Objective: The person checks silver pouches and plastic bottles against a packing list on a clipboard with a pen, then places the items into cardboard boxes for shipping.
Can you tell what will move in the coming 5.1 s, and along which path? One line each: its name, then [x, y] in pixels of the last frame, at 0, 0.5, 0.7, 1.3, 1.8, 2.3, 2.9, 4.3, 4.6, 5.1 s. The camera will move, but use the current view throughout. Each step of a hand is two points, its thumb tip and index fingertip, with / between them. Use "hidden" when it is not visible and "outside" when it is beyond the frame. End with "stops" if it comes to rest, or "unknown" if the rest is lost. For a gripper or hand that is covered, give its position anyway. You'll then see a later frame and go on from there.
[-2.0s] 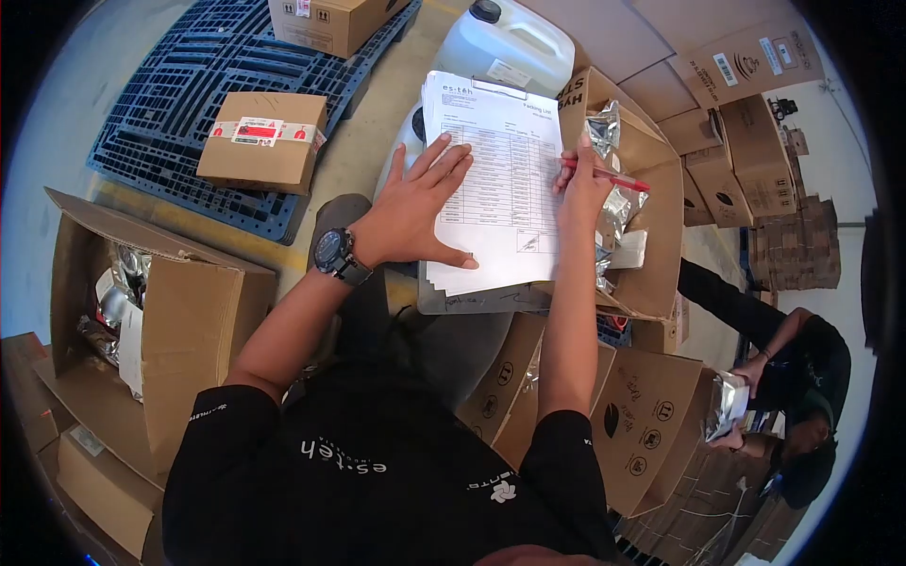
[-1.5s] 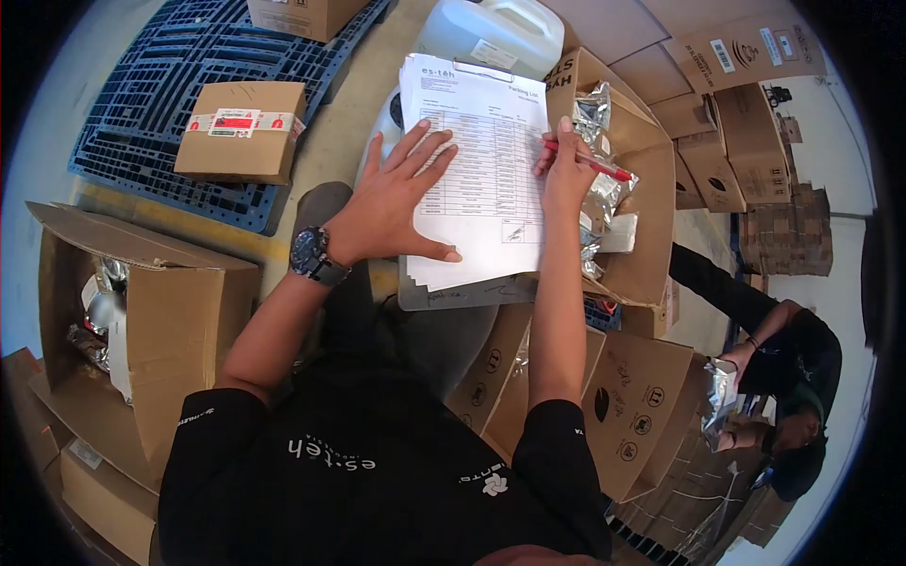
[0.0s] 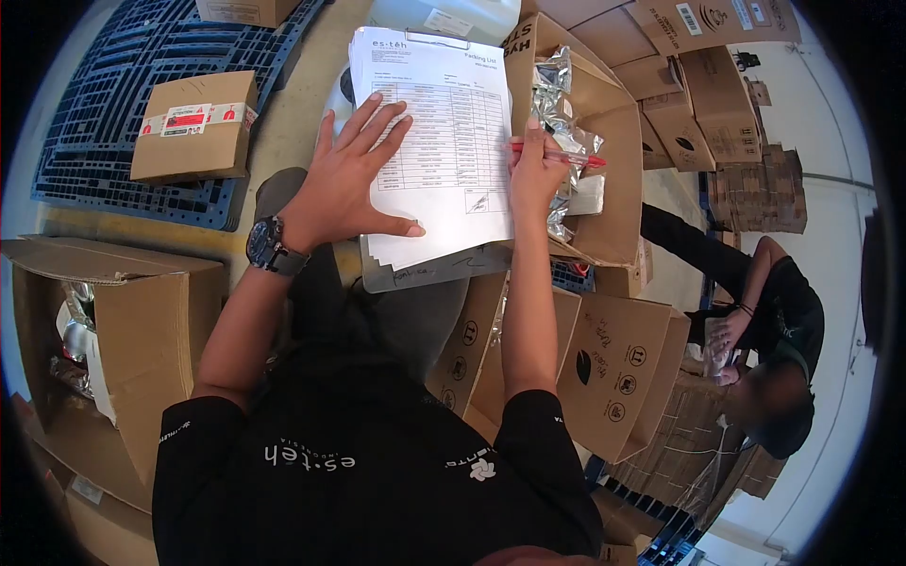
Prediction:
clipboard with packing list: [433, 153] [433, 160] [432, 159] [432, 161] [433, 167] [436, 162] [436, 163] [447, 171] [455, 166] [446, 166]
red pen: [559, 154] [558, 162] [557, 159] [554, 166] [552, 167] [555, 168] [558, 171] [626, 178] [567, 141] [547, 140]
left hand: [417, 233]/[408, 119] [408, 231]/[407, 123] [411, 234]/[405, 124] [408, 231]/[409, 125] [406, 236]/[411, 128] [407, 240]/[411, 128] [406, 240]/[411, 129] [411, 145]/[396, 115] [354, 76]/[381, 106] [339, 89]/[366, 87]
right hand: [534, 120]/[514, 143] [545, 125]/[515, 144] [550, 125]/[515, 139] [528, 129]/[514, 139] [526, 130]/[510, 145] [535, 131]/[512, 146] [543, 134]/[518, 148] [637, 155]/[608, 139] [546, 98]/[541, 95] [524, 107]/[531, 126]

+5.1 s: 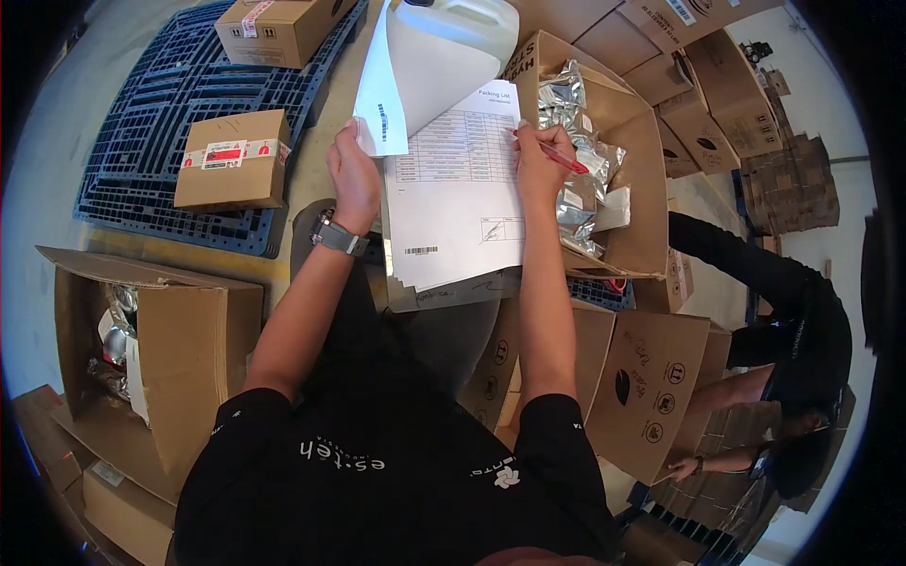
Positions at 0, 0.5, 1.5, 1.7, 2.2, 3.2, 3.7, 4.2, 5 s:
clipboard with packing list: [453, 184] [451, 184] [463, 183] [473, 194] [458, 173] [456, 173] [451, 170] [469, 173] [483, 169]
red pen: [549, 150] [546, 149] [458, 158] [466, 139] [463, 134] [467, 127] [463, 124] [470, 124] [472, 117]
silver foil pouch: hidden hidden [589, 217] [589, 217] [560, 220] [550, 346] [531, 338] [537, 333] [559, 327]
left hand: [348, 122]/[374, 119] [349, 126]/[373, 125] [446, 172]/[451, 137] [465, 164]/[469, 132] [467, 154]/[458, 125] [466, 148]/[463, 120] [459, 143]/[459, 116] [463, 147]/[467, 118] [467, 145]/[470, 115]
right hand: [523, 121]/[533, 139] [520, 124]/[527, 141] [489, 150]/[487, 110] [568, 126]/[584, 110] [571, 193]/[568, 195] [559, 339]/[566, 345] [528, 318]/[557, 318] [546, 314]/[573, 313] [593, 130]/[599, 134]

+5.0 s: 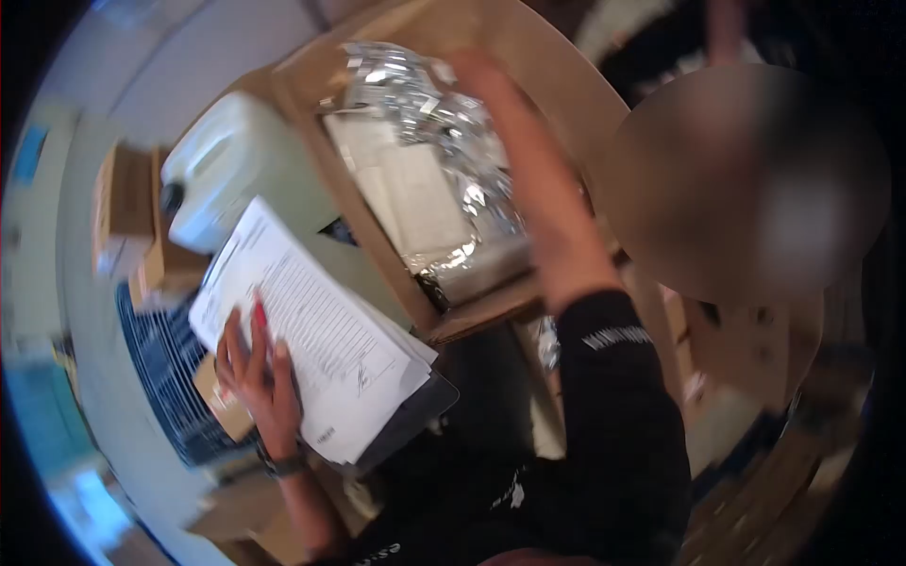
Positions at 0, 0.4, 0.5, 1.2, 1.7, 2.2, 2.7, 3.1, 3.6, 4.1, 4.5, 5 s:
clipboard with packing list: [319, 340] [301, 341] [303, 343] [312, 347] [312, 354] [313, 362] [281, 388] [283, 385] [280, 394] stops
red pen: [259, 318] [259, 322] [260, 326] [260, 327] [263, 331] [265, 335] [254, 352] [347, 294] [354, 322] [374, 349] [375, 342] [374, 333]
silver foil pouch: [385, 76] [377, 76] [380, 74] [683, 398] [581, 317] stops
right hand: [440, 78]/[453, 72] [432, 82]/[443, 84] [432, 85]/[437, 85] [751, 395]/[744, 373] [538, 340]/[541, 316] [504, 330]/[504, 311] [290, 317]/[273, 308] [302, 292]/[308, 285] [304, 315]/[312, 312] [321, 332]/[337, 334] [323, 324]/[340, 330] [320, 319]/[338, 321]

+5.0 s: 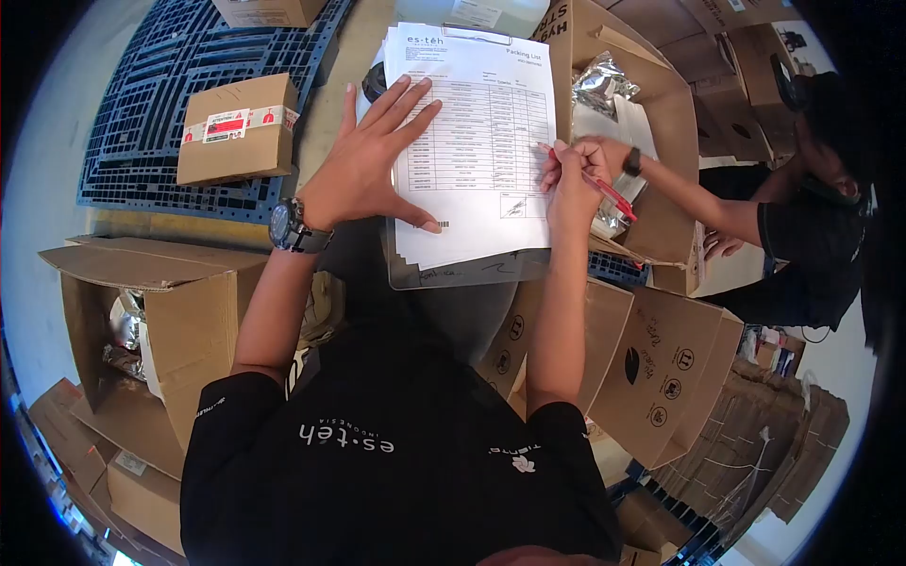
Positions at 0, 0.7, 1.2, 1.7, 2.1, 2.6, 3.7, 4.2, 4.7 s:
clipboard with packing list: [470, 150] [472, 152] [478, 156] [472, 159] [473, 161] [483, 156] [485, 159] [506, 140] [495, 108]
red pen: [595, 183] [638, 180] [589, 130] [581, 137] [586, 135] [583, 113] [469, 143] [492, 128] [478, 123]
wide pack of white straws: [560, 149] [560, 149] [560, 149] [560, 149] [560, 149] [560, 149] [560, 149] [560, 149] [553, 73]
left hand: [428, 224]/[442, 103] [442, 177]/[444, 112] [385, 59]/[401, 76] [367, 67]/[389, 65] [365, 66]/[390, 67] [371, 65]/[392, 73] [441, 153]/[447, 129] [500, 134]/[462, 126] [482, 132]/[456, 116]
right hand: [559, 141]/[568, 155] [626, 134]/[614, 145] [560, 96]/[563, 95] [556, 103]/[559, 106] [560, 100]/[566, 106] [553, 87]/[566, 103] [478, 138]/[477, 106] [567, 42]/[559, 30] [575, 51]/[573, 51]

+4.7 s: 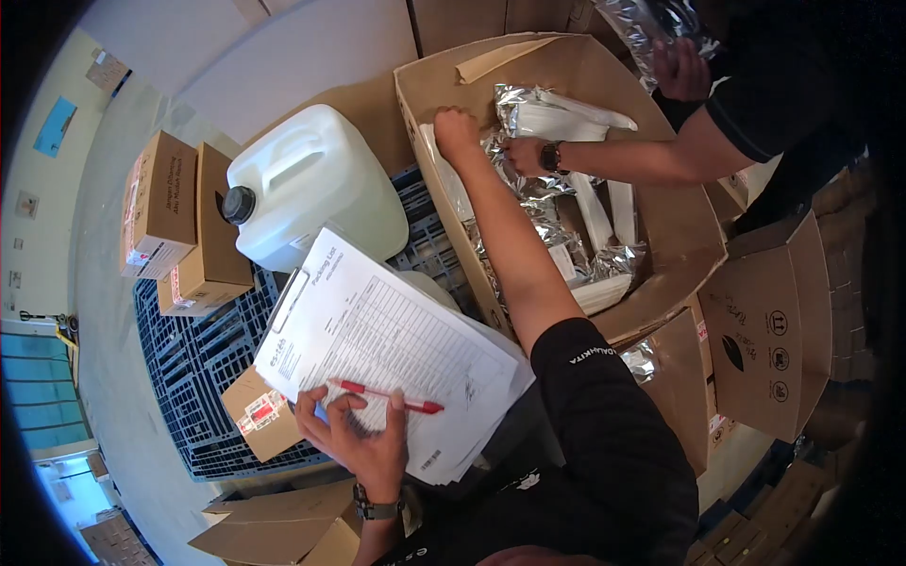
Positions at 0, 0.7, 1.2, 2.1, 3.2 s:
silver foil pouch: [521, 105] [521, 105] [517, 113] [525, 103] [562, 125]
narrow pack of white straws: [558, 123] [553, 133] [579, 178] stops
right hand: [444, 129]/[443, 128] [492, 150]/[495, 141] [501, 153]/[506, 127] [529, 114]/[535, 100] [508, 182]/[510, 179]

